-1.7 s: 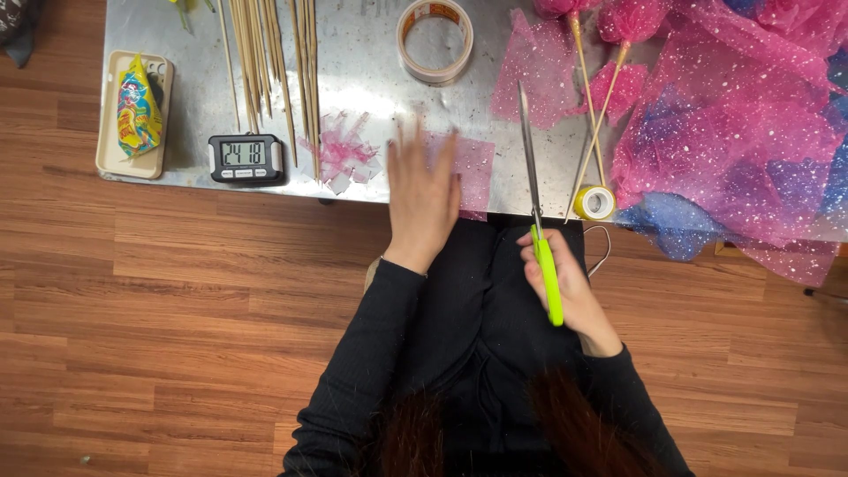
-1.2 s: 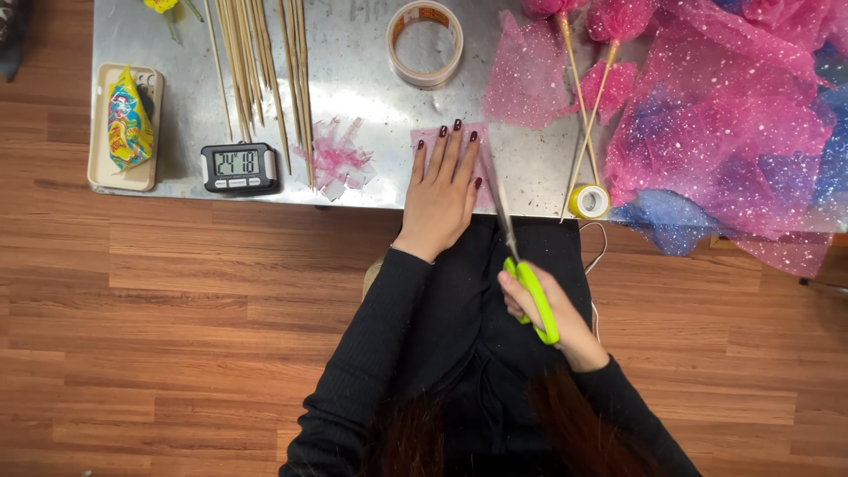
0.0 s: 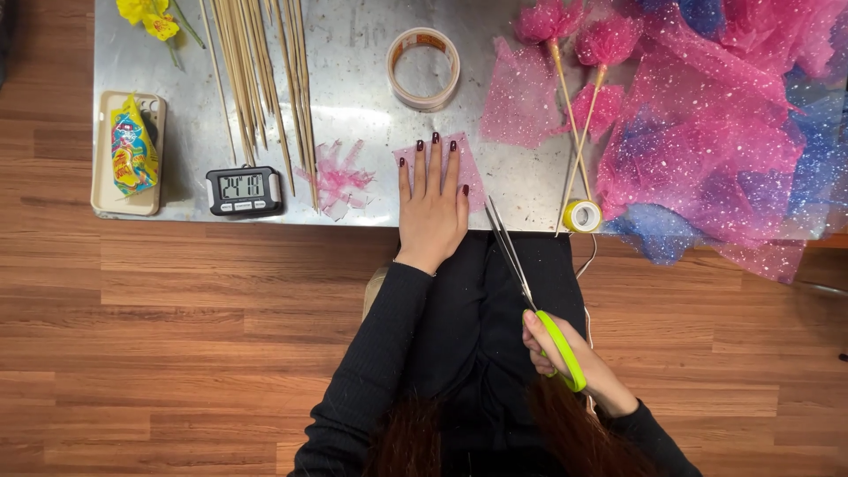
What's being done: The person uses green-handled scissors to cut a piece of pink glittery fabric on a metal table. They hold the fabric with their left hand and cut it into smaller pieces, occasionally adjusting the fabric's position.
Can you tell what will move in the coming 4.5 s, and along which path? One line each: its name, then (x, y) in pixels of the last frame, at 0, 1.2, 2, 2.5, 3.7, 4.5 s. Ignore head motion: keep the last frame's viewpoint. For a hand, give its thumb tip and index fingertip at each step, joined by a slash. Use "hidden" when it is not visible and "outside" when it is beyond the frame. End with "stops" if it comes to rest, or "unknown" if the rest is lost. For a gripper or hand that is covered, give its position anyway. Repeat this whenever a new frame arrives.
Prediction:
green-handled scissors: (526, 291) (510, 279) (508, 272) (507, 270) (508, 264) (510, 263)
right hand: (525, 313)/(528, 342) (503, 300)/(513, 331) (504, 292)/(514, 324) stops

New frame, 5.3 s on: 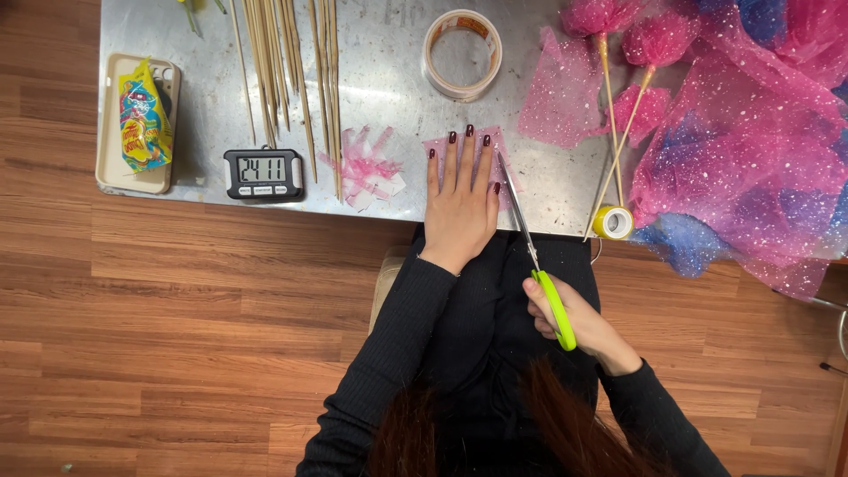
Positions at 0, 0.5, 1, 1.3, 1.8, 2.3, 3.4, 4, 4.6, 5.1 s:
green-handled scissors: (531, 250) (533, 254) (530, 248) (531, 257) (539, 261) (532, 243) (528, 237) (530, 242) (531, 238) (526, 227)
right hand: (524, 275)/(528, 301) (526, 280)/(529, 304) (524, 269)/(530, 298) (524, 280)/(526, 305) (530, 296)/(532, 308) (527, 265)/(526, 295) (519, 257)/(525, 285) (522, 268)/(521, 293) (531, 259)/(525, 289) (521, 246)/(519, 277)

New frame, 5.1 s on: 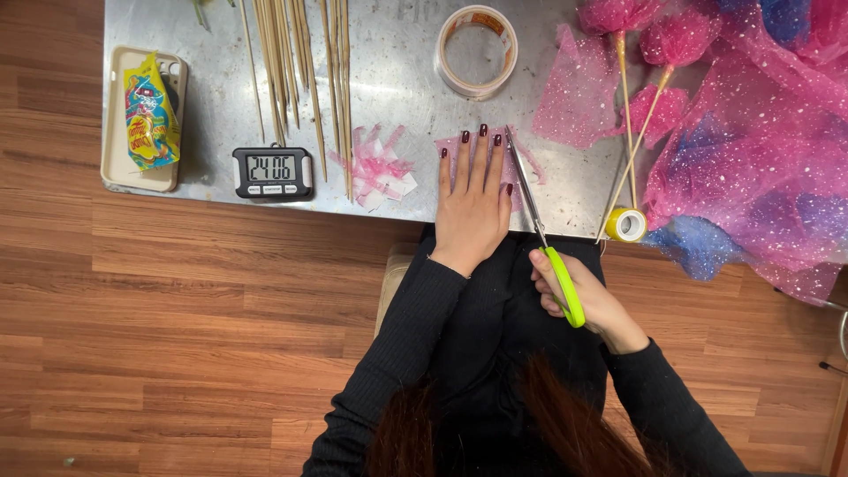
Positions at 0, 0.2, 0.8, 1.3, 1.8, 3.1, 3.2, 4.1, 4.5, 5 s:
green-handled scissors: (539, 229) (539, 229) (538, 223) (550, 235) (573, 239) (501, 234) (504, 234) (589, 251) (578, 251) (588, 248)
small pink glittery fabric square: (478, 174) (477, 174) (478, 173) (478, 173) (483, 180) (506, 210) (506, 210) (502, 194) (502, 194) (509, 215)
left hand: (506, 186)/(500, 143) (506, 186)/(500, 143) (507, 186)/(500, 143) (506, 186)/(500, 144) (516, 191)/(508, 157) (379, 189)/(341, 157) (392, 183)/(365, 153) (536, 222)/(524, 167) (538, 224)/(524, 165) (519, 206)/(526, 185)
right hand: (534, 248)/(531, 279) (531, 250)/(531, 279) (528, 243)/(534, 274) (557, 249)/(540, 279) (617, 253)/(579, 294) (515, 255)/(506, 286) (517, 254)/(507, 285) (581, 295)/(568, 292) (563, 301)/(563, 283) (574, 294)/(564, 287)

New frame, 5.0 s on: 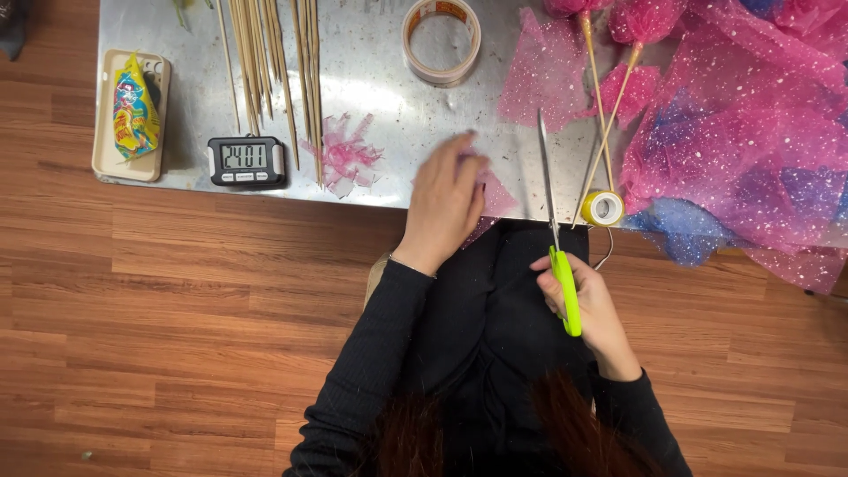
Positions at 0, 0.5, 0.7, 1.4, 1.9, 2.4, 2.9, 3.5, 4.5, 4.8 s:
green-handled scissors: (554, 228) (558, 239) (547, 242) (536, 261) (539, 289) (526, 283) (525, 282) (528, 283) (526, 278) (526, 272)
small pink glittery fabric square: (468, 195) (469, 190) (481, 191) (473, 184) (470, 177) (468, 176) (463, 174) hidden (463, 172) (462, 171)
left hand: (479, 186)/(484, 164) (495, 202)/(493, 167) (491, 190)/(478, 171) (490, 203)/(504, 171) (488, 197)/(495, 158) (487, 197)/(495, 158) (488, 196)/(502, 162) unknown
right hand: (539, 275)/(533, 271) (536, 271)/(524, 274) (529, 275)/(528, 280) (535, 280)/(515, 302) (540, 313)/(528, 339) (522, 306)/(515, 329) (522, 306)/(514, 330) (524, 307)/(517, 330) (519, 306)/(516, 329) (518, 298)/(516, 322)

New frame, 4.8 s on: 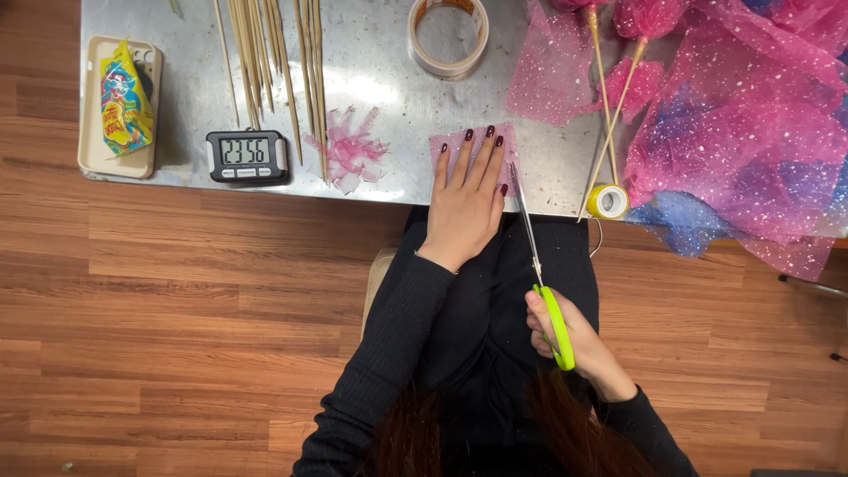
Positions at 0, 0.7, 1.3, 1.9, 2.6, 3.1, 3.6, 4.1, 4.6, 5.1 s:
green-handled scissors: (537, 265) (533, 261) (534, 259) (527, 247) (530, 245) (531, 236) (525, 229) (523, 222) (533, 221) (567, 243)
left hand: (502, 186)/(502, 146) (499, 187)/(500, 145) (500, 187)/(499, 145) (499, 186)/(498, 146) (497, 186)/(497, 145) (498, 186)/(498, 146) (498, 185)/(498, 145) (498, 186)/(498, 146) (500, 188)/(499, 147) (522, 165)/(511, 123)
right hand: (529, 291)/(526, 315) (526, 289)/(525, 315) (534, 287)/(530, 319) (525, 272)/(520, 303) (527, 272)/(523, 302) (527, 263)/(527, 293) (519, 253)/(518, 286) (516, 246)/(519, 278) (531, 240)/(525, 275) (593, 266)/(573, 308)

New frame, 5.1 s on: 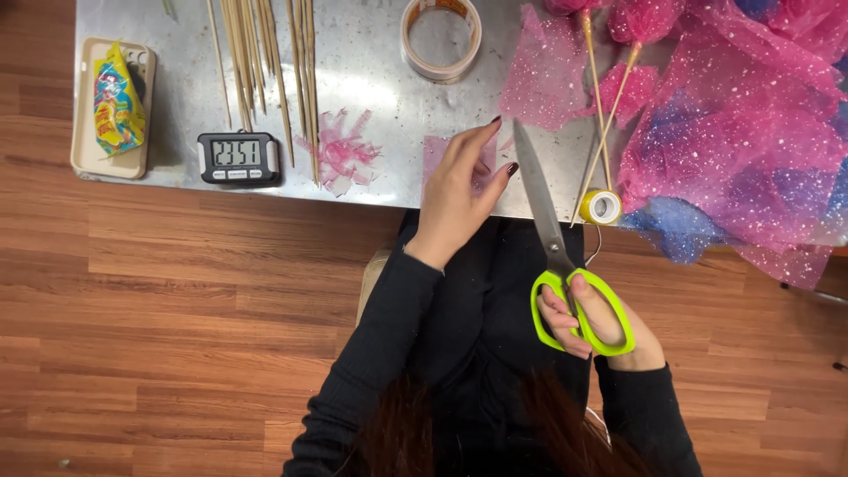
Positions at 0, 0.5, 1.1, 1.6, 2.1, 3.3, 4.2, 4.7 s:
green-handled scissors: (554, 248) (541, 223) (473, 158) (565, 138) (544, 135) (559, 170) stops
small pink glittery fabric square: (458, 172) (458, 172) (458, 172) (462, 168) (472, 173) (552, 233) (551, 241) (549, 242)
thin pink fabric strip: (506, 140) (436, 143) hidden hidden hidden hidden hidden hidden
left hand: (510, 168)/(498, 126) (434, 147)/(439, 134) (325, 161)/(285, 130) (498, 182)/(475, 135) (486, 158)/(481, 155) (581, 240)/(596, 205) (590, 270)/(605, 244) (575, 257)/(586, 246)
right hand: (581, 271)/(561, 313) (539, 253)/(539, 280) (489, 195)/(506, 183) (559, 183)/(583, 179) (539, 190)/(569, 167) (618, 254)/(625, 244) (602, 259)/(635, 244) (602, 247)/(610, 244)

